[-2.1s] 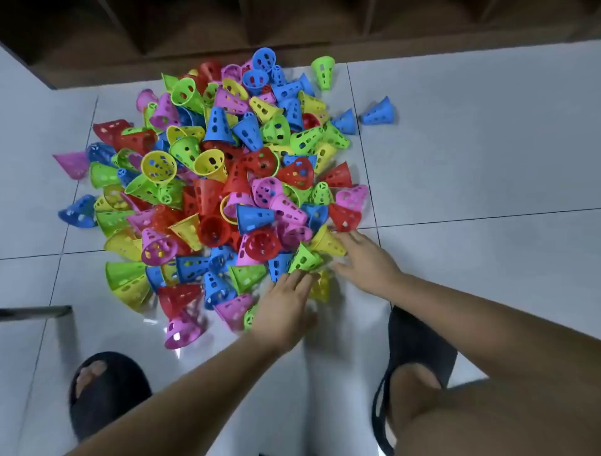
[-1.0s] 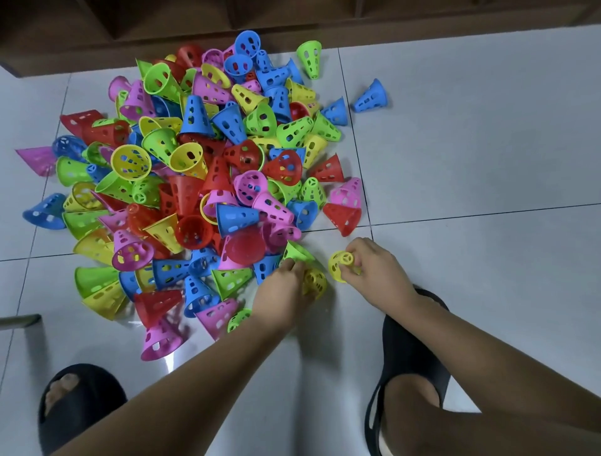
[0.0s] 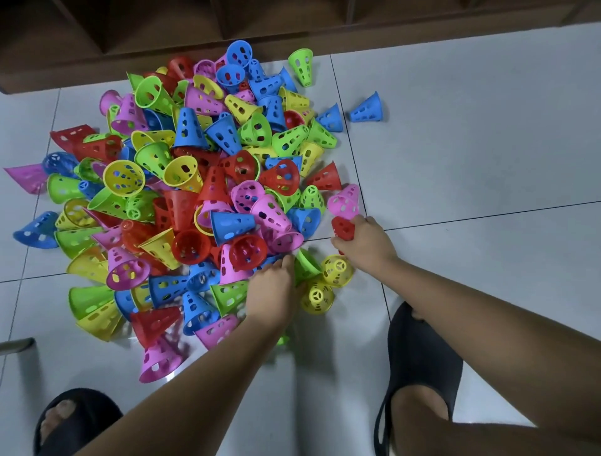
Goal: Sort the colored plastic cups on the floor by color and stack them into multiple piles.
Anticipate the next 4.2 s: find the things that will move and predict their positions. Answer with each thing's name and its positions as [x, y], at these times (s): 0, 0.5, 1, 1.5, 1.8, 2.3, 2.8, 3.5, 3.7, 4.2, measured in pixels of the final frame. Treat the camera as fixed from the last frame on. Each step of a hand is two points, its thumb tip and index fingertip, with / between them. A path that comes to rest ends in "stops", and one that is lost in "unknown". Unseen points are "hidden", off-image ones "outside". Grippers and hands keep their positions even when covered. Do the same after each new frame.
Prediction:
green plastic cup: [305, 267] [300, 257] [326, 297] [310, 284] [310, 284] [310, 284] [310, 284] [310, 284] [310, 284] hidden
red plastic cup: [344, 228] [350, 237] [338, 270] [336, 264] [336, 264] [336, 264] [336, 264] hidden hidden hidden
pink plastic cup: [344, 202] [344, 202] [344, 202] [344, 202] [342, 202] [350, 219] [360, 233] [337, 264] [336, 263] [330, 260]
green plastic cup: [282, 338] [282, 338] [279, 333] [276, 329] [275, 328] [280, 330] [293, 319] [288, 309] [297, 289] [310, 277]
left hand: [305, 284]/[288, 265] [298, 276]/[285, 253] [321, 304]/[309, 286] [302, 316]/[284, 290] [287, 374]/[271, 322] [290, 346]/[274, 312] [307, 316]/[276, 299] [321, 310]/[284, 297] [327, 298]/[290, 275] [317, 295]/[314, 267]
right hand: [334, 239]/[351, 228] [344, 248]/[352, 230] [337, 287]/[339, 260] [361, 261]/[351, 242] [346, 199]/[356, 192] [343, 217]/[346, 208] [353, 239]/[361, 232] [336, 272]/[340, 253] [335, 274]/[338, 252] [335, 273]/[333, 250]

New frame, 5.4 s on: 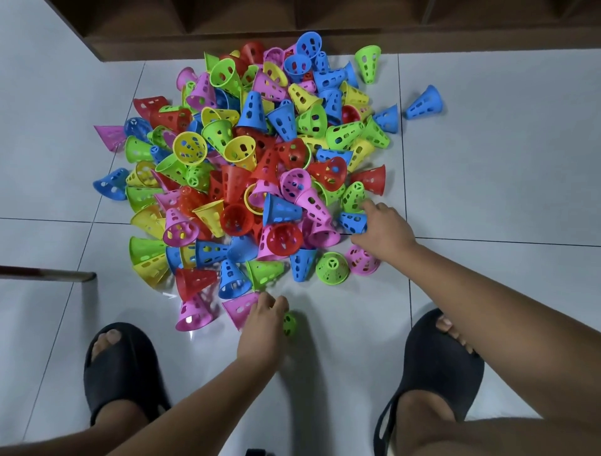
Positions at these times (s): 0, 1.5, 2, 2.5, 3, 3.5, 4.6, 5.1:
green plastic cup: [288, 324] [364, 237] [360, 237] [360, 237] [360, 237] [360, 237] hidden hidden
blue plastic cup: [353, 223] [391, 231] [391, 230] [391, 230] [391, 230] [391, 230] hidden hidden
pink plastic cup: [240, 308] hidden hidden [263, 313] [292, 298] [300, 268] [367, 233] [365, 233]
blue plastic cup: [302, 264] [302, 264] [302, 264] [318, 253] [327, 238] [329, 251] [393, 230] [392, 231]
left hand: [282, 336]/[285, 310] [347, 255]/[355, 224] [287, 314]/[281, 292] [270, 320]/[263, 302] [305, 302]/[295, 280] [315, 276]/[306, 246] [363, 239]/[368, 227] [303, 266]/[296, 246]
right hand: [355, 237]/[365, 208] [392, 245]/[409, 233] [326, 283]/[318, 262] [343, 290]/[313, 268] [358, 269]/[329, 250] [351, 278]/[331, 255] [393, 240]/[402, 216] [339, 250]/[335, 229]

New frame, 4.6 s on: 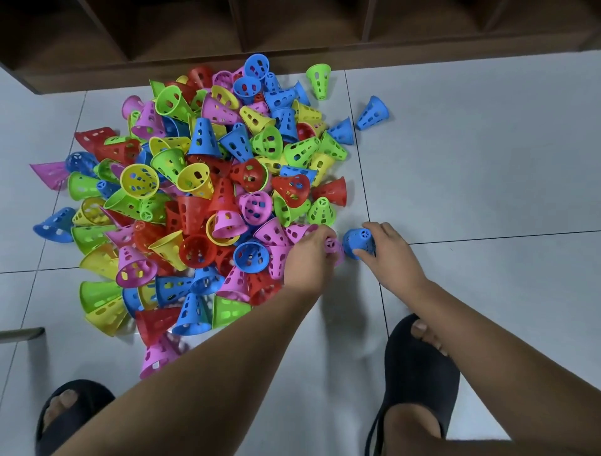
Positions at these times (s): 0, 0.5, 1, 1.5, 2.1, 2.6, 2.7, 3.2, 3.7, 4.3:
green plastic cup: [229, 311] [230, 313] [231, 315] [242, 324] [232, 279] [331, 239] [340, 239] [333, 253] stops
pink plastic cup: [279, 260] [279, 260] [279, 260] [287, 276] [304, 269] [368, 226] [369, 232] [364, 245] stops
pink plastic cup: [235, 285] [235, 285] [235, 285] [235, 285] [235, 285] [235, 285] [235, 285] [235, 285] [233, 277] [247, 294]
red plastic cup: [263, 287] [263, 287] [263, 287] [263, 287] [263, 287] [263, 287] [263, 287] [269, 283] [273, 281] [298, 296]
left hand: [330, 256]/[333, 243] [272, 291]/[262, 272] [250, 316]/[227, 286] [258, 324]/[236, 283] [243, 274]/[229, 266] [338, 236]/[324, 222] [348, 237]/[334, 224] [334, 259]/[324, 241] [247, 271]/[240, 264] [264, 295]/[246, 286]
right hand: [360, 252]/[366, 227] [306, 271]/[300, 249] [298, 290]/[279, 260] [319, 281]/[284, 254] [300, 286]/[304, 257] [361, 237]/[379, 224] [360, 241]/[375, 231] [356, 252]/[368, 225] [284, 292]/[286, 277] [314, 312]/[313, 289]

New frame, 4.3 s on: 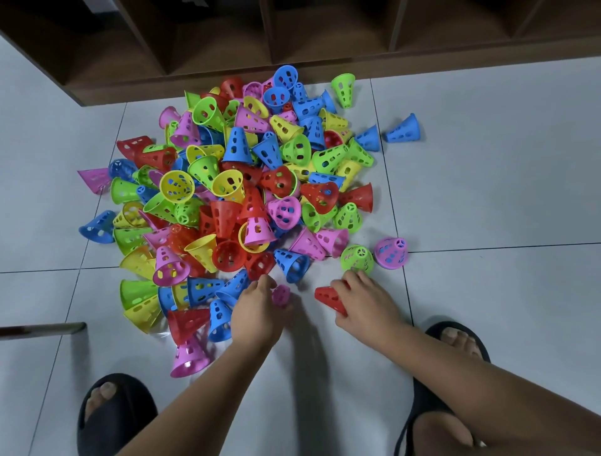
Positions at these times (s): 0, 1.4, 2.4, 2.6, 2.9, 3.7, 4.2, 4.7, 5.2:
pink plastic cup: [280, 296] [356, 261] [356, 261] [356, 261] [356, 261] hidden hidden hidden hidden
red plastic cup: [330, 299] [393, 253] [390, 253] [390, 253] [390, 253] hidden hidden hidden hidden
blue plastic cup: [292, 265] [292, 265] [308, 299] [320, 305] [331, 290] [393, 255] stops
blue plastic cup: [234, 286] [234, 286] [254, 298] [263, 298] [295, 269] [368, 262] [354, 262] stops
blue plastic cup: [220, 321] [220, 321] [220, 321] [220, 321] [220, 321] [220, 321] [220, 321] [227, 316] [244, 317]
pink plastic cup: [258, 231] [258, 231] [258, 231] [258, 231] [258, 231] [258, 231] [258, 231] [266, 250] [275, 256]
left hand: [293, 298]/[275, 289] [339, 280]/[331, 259] [263, 306]/[249, 286] [274, 306]/[260, 291] [309, 280]/[294, 253] [365, 270]/[363, 255] [304, 279]/[296, 262] [242, 312]/[225, 303] [256, 320]/[233, 298]
right hand: [341, 317]/[340, 293] [380, 263]/[399, 226] [319, 310]/[315, 289] [338, 321]/[330, 300] [329, 303]/[337, 285] [396, 263]/[399, 241] [345, 262]/[341, 239] [297, 272]/[279, 246] [294, 267]/[290, 242]

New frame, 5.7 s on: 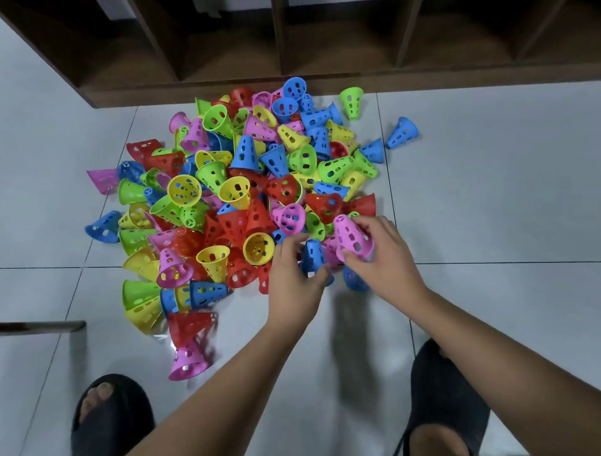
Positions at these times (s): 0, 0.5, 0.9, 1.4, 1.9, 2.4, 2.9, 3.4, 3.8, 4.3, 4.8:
blue plastic cup: [313, 257] [365, 270] [348, 276] [349, 279] [349, 279] [349, 279] hidden hidden hidden hidden hidden
pink plastic cup: [352, 237] [397, 261] [380, 262] [377, 265] [375, 269] [375, 269] hidden hidden hidden hidden hidden
red plastic cup: [266, 277] [266, 277] [266, 277] [272, 277] [275, 281] [332, 255] [350, 270] [325, 284] [325, 284] [325, 284] hidden
pink plastic cup: [336, 248] [336, 248] [336, 248] [336, 242] [340, 238] [389, 237] [375, 268] [357, 280] [357, 280] [357, 280] hidden
pink plastic cup: [332, 252] [332, 252] [332, 252] [332, 252] [332, 252] [332, 252] [332, 252] [320, 256] [305, 267] [296, 260] [323, 287]
green plastic cup: [350, 225] [350, 225] [350, 225] [350, 225] [350, 225] [350, 225] [350, 225] [350, 225] [356, 229] [375, 240] [357, 280]
left hand: [328, 267]/[311, 238] [368, 277]/[362, 256] [352, 291]/[346, 260] [286, 276]/[277, 268] [288, 282]/[269, 273] [341, 253]/[325, 230] [357, 277]/[348, 256] [320, 259]/[317, 250] [305, 276]/[297, 260] [304, 269]/[292, 249] [333, 296]/[322, 276]
right hand: [345, 255]/[352, 223] [393, 273]/[403, 255] [379, 274]/[381, 243] [336, 250]/[343, 234] [341, 253]/[354, 234] [381, 254]/[387, 233] [373, 283]/[380, 261] [371, 248]/[365, 231] [358, 240]/[355, 217] [373, 243]/[384, 224] [356, 287]/[359, 267]

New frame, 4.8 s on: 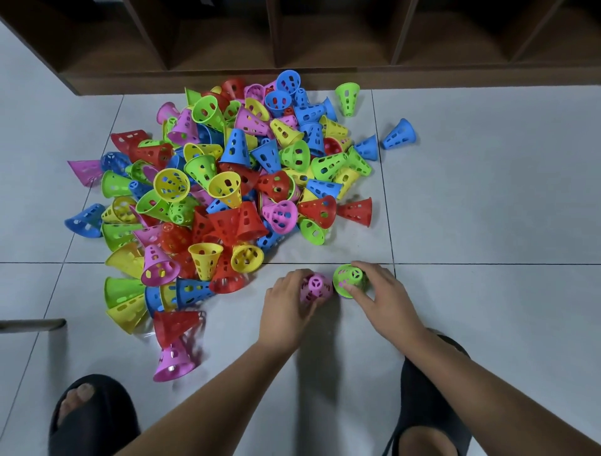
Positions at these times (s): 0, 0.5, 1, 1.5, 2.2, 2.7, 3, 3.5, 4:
pink plastic cup: [316, 288] [284, 272] [284, 272] [284, 272] [284, 272] [284, 272] [284, 272] hidden hidden
green plastic cup: [349, 280] [319, 273] [318, 273] [318, 273] hidden hidden hidden hidden hidden
red plastic cup: [318, 211] [318, 211] [311, 210] [331, 203] [322, 270] [319, 274] [319, 274] [313, 274] [311, 277]
pink plastic cup: [280, 215] [280, 215] [284, 215] [274, 222] [274, 262] [266, 256] [268, 253] [283, 271] [275, 273]
left hand: [325, 296]/[314, 275] [298, 271]/[281, 246] [280, 210]/[272, 197] [259, 216]/[256, 211] [263, 279]/[270, 242] [274, 261]/[278, 246] [284, 262]/[250, 221] [290, 281]/[280, 244] [238, 282]/[240, 253]
right hand: [349, 287]/[352, 267] [330, 280]/[321, 255] [309, 226]/[313, 190] [330, 217]/[339, 184] [321, 276]/[326, 256] [321, 283]/[317, 262] [321, 282]/[316, 261] [314, 284]/[312, 261] [317, 251]/[303, 237]

